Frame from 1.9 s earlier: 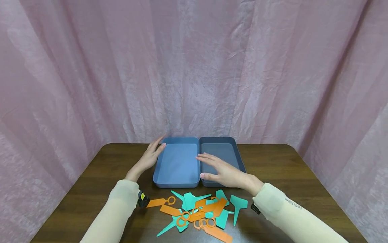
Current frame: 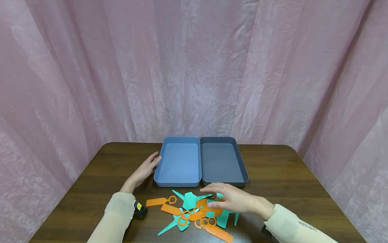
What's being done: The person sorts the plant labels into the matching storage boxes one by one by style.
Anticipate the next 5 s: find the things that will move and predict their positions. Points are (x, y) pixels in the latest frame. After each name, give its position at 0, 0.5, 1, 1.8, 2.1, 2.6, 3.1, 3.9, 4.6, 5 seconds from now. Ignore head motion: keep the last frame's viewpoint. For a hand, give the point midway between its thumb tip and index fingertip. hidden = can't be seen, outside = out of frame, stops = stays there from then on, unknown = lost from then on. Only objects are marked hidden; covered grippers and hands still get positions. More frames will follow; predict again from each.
orange ring-top plant label: (218, 213) (218, 213) (218, 209) (218, 210) (218, 210) (219, 212) (218, 211) (221, 184) (228, 164) (229, 154)
right hand: (202, 197) (208, 205) (214, 210) (214, 213) (215, 212) (215, 209) (213, 206) (218, 182) (225, 161) (226, 151)

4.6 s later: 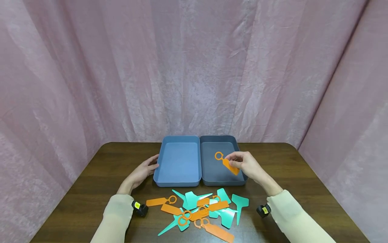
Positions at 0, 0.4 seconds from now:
orange ring-top plant label: (228, 165) (229, 154)
right hand: (225, 161) (226, 151)

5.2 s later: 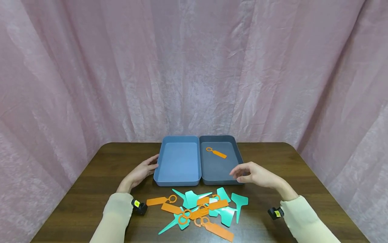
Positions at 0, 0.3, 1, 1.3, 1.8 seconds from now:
right hand: (232, 178) (232, 187) (234, 198) (235, 201) (240, 202)

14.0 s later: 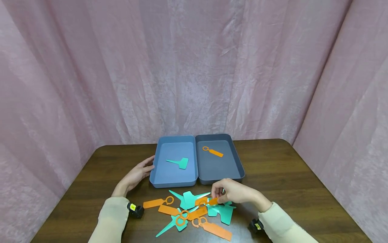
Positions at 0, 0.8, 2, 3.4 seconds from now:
orange ring-top plant label: (213, 202) (218, 189) (224, 173) (223, 146)
right hand: (214, 200) (219, 188) (225, 174) (223, 146)

